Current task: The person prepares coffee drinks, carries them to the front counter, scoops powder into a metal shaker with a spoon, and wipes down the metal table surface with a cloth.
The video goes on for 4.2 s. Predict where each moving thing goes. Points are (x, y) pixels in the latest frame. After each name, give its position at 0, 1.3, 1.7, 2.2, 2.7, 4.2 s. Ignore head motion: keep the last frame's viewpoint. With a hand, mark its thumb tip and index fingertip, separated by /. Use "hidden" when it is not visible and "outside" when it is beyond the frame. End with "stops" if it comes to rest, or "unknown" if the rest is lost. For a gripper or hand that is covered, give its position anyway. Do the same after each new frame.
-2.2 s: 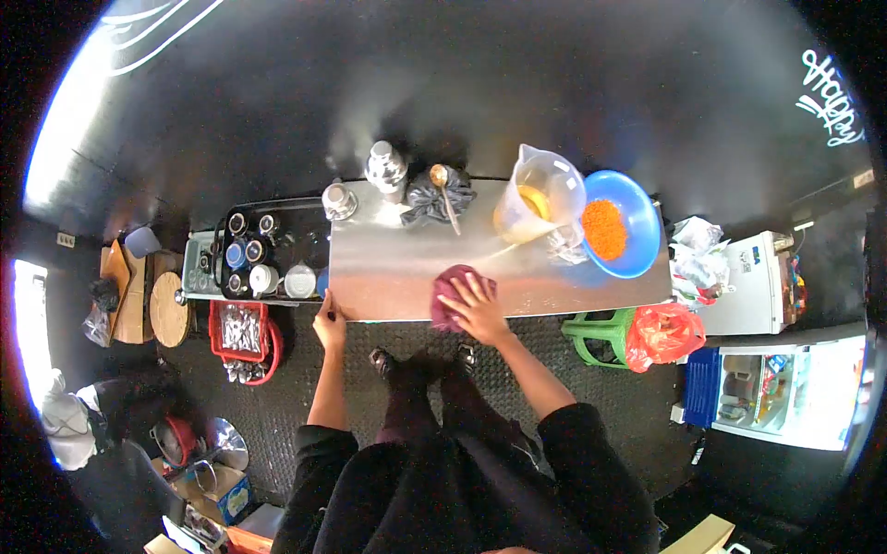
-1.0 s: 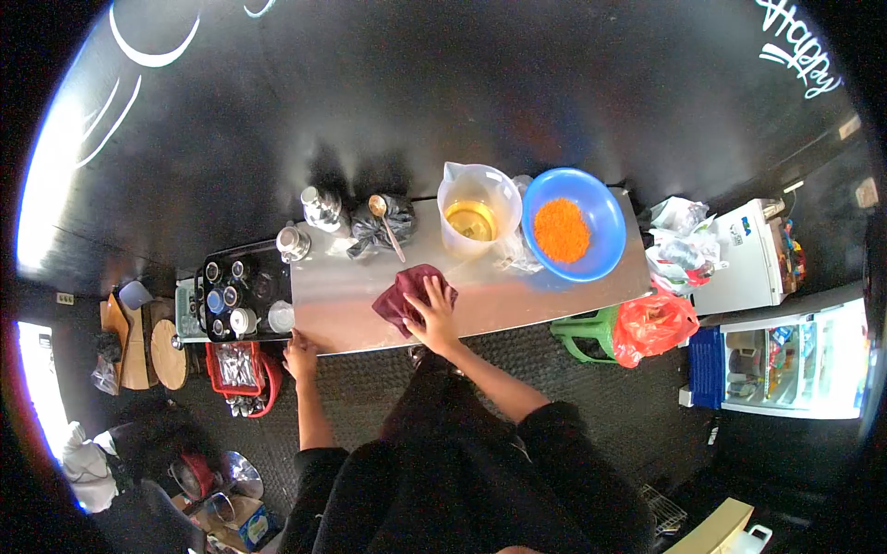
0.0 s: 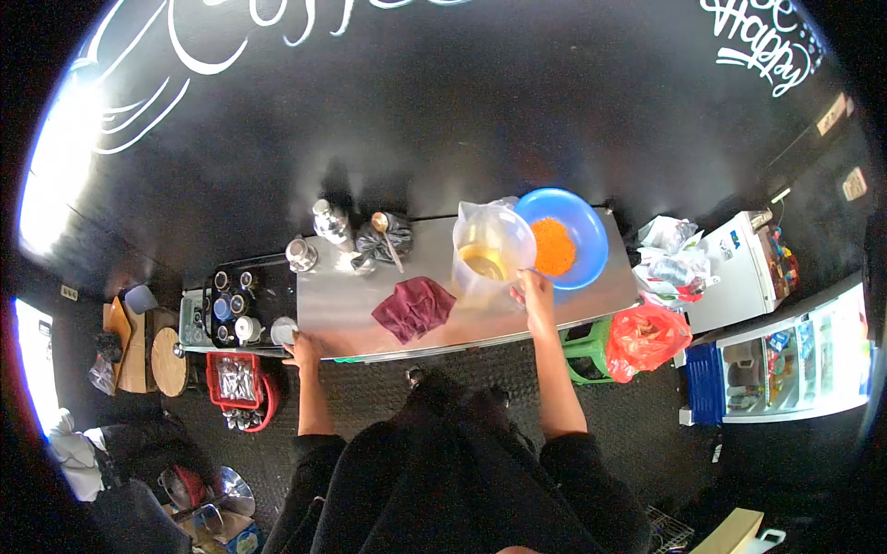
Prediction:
maroon cloth: (413, 309) (426, 304) (427, 300) (423, 306) (436, 289) (430, 255)
left hand: (313, 339)/(303, 331) (459, 312)/(446, 301) (466, 311)/(446, 297) (466, 318)/(463, 308) (432, 320)/(417, 300) (395, 321)/(398, 318)
right hand: (520, 270)/(513, 276) (589, 321)/(582, 330) (582, 321)/(586, 321) (525, 320)/(523, 316) (438, 283)/(468, 263) (423, 248)/(413, 227)

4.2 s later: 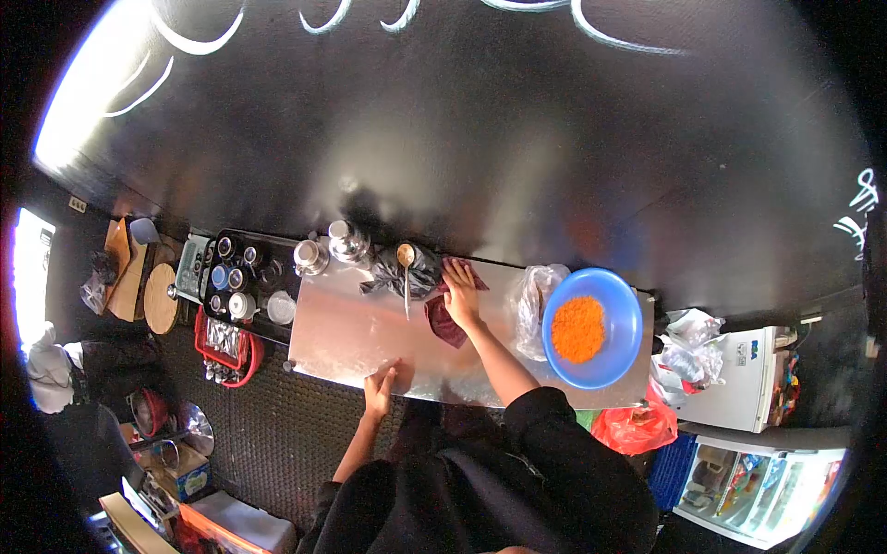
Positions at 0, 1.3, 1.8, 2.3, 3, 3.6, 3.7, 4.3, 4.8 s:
maroon cloth: (452, 302) (446, 351) (449, 323) (395, 345) (351, 307) (319, 366) (333, 373) (413, 338) (393, 433)
left hand: (394, 369)/(398, 362) (380, 303)/(397, 296) (388, 289)/(408, 287) (317, 335)/(319, 324) (289, 354)/(282, 345) stops
right hand: (447, 291)/(443, 265) (439, 358)/(427, 339) (439, 318)/(448, 293) (387, 329)/(408, 308) (333, 317)/(340, 284) (316, 382)/(303, 365) (333, 385)/(320, 370) (399, 335)/(419, 320) (395, 423)/(391, 414)

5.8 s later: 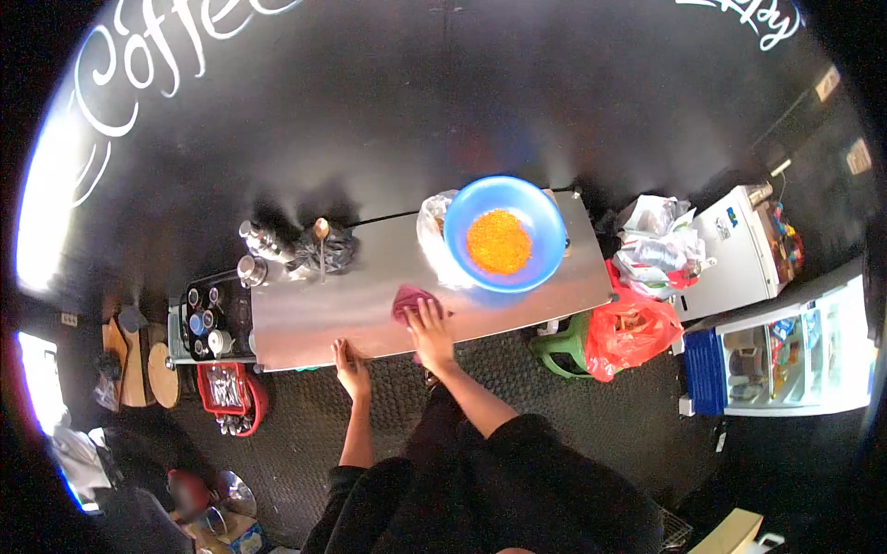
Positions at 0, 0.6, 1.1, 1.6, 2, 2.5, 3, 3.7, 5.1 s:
maroon cloth: (414, 306) (539, 301) (593, 262) (583, 231) (576, 208) (588, 237) (584, 214) (562, 278) (372, 240)
left hand: (355, 357)/(343, 339) (439, 312)/(438, 294) (492, 300)/(467, 291) (501, 296)/(470, 290) (495, 293)/(472, 286) (494, 295)/(475, 286) (497, 292)/(475, 287) (464, 326)/(458, 314) (320, 333)/(318, 337)
right hand: (409, 328)/(408, 305) (524, 316)/(528, 294) (585, 279)/(590, 259) unknown

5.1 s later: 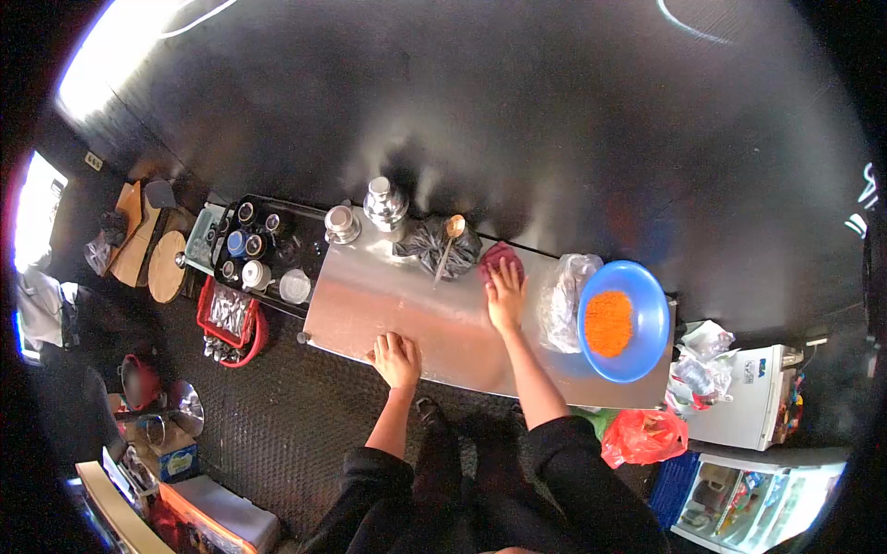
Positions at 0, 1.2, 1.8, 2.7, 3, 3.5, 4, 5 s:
maroon cloth: (500, 265) (384, 279) (488, 324) (407, 305) (376, 285) (328, 308) (553, 364) (343, 309)
metal shaker lid: (342, 224) (342, 224) (342, 224) (363, 219) stops
left hand: (405, 338)/(400, 341) (295, 311)/(307, 328) (304, 307)/(293, 307) (335, 221)/(350, 222) (288, 249)/(306, 255) (291, 297)/(309, 301) (292, 308)/(304, 311) (291, 313)/(305, 313)
right hand: (488, 283)/(490, 264) (364, 285)/(377, 261) (463, 340)/(476, 317) (386, 324)/(391, 297) (349, 288)/(370, 266) (324, 334)/(316, 311) (534, 363)/(552, 352) (335, 329)/(327, 305)

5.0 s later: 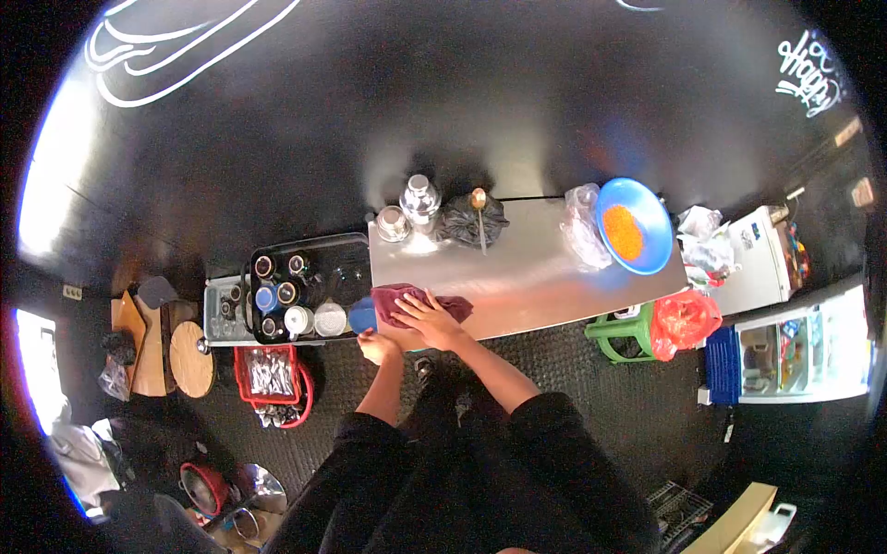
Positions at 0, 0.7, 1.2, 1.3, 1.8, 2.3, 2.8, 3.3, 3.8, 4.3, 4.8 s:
maroon cloth: (412, 306) (586, 311) (490, 292) (498, 290) (652, 284) (594, 293) (670, 270) (671, 269) (571, 291) (566, 274) (540, 267)
left hand: (358, 335)/(370, 330) (356, 333)/(365, 331) (354, 331)/(354, 332) (357, 328)/(356, 332) (434, 340)/(419, 346) (445, 338)/(447, 332) (457, 332)/(467, 327) (454, 337)/(468, 333) (462, 331)/(468, 334) (467, 333)/(474, 333) (468, 332)/(479, 332)
right hand: (411, 328)/(396, 309) (578, 313)/(588, 311) (470, 308)/(467, 284) (481, 306)/(478, 281) (642, 293)/(646, 276) (589, 317)/(586, 300) (666, 277)/(667, 265) (659, 272)/(668, 266) (568, 315)/(568, 296) (551, 277)/(556, 250) (518, 272)/(529, 244)

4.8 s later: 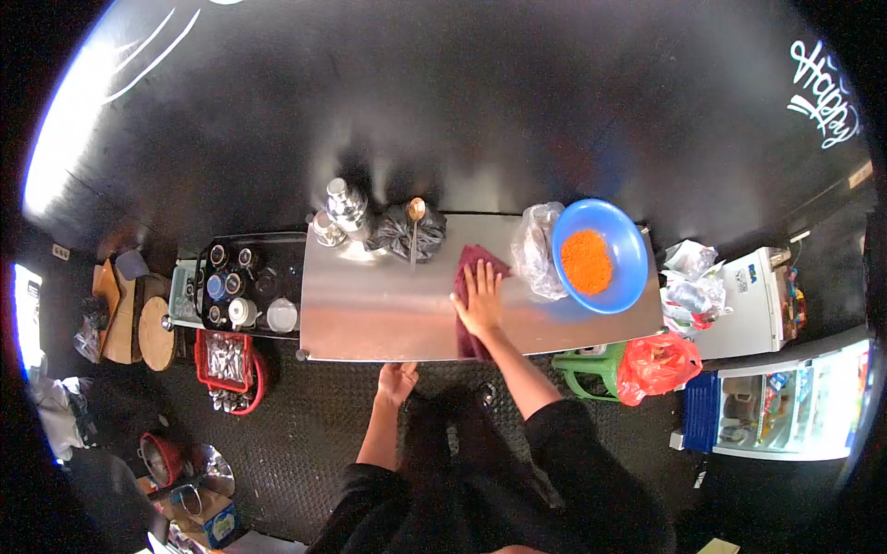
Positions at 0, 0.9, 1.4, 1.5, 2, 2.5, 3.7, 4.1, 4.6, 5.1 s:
maroon cloth: (478, 291) (374, 315) (340, 293) (326, 306) (360, 356) (440, 318) (554, 330) (426, 335) (656, 306) (653, 263)
left hand: (394, 350)/(404, 352) (298, 366)/(336, 345) (292, 369)/(336, 346) (291, 367)/(334, 347) (297, 364)/(335, 348) (303, 363)/(335, 349) (318, 341)/(329, 351) (322, 347)/(338, 346) (376, 350)/(396, 337) (397, 364)/(408, 345)
right hand: (452, 294)/(469, 264) (363, 313)/(363, 286) (322, 306)/(323, 275) (313, 324)/(308, 296) (366, 332)/(368, 342) (423, 325)/(444, 310) (550, 319)/(567, 314) (411, 350)/(418, 322) (647, 302)/(659, 291) (645, 275)/(651, 252)

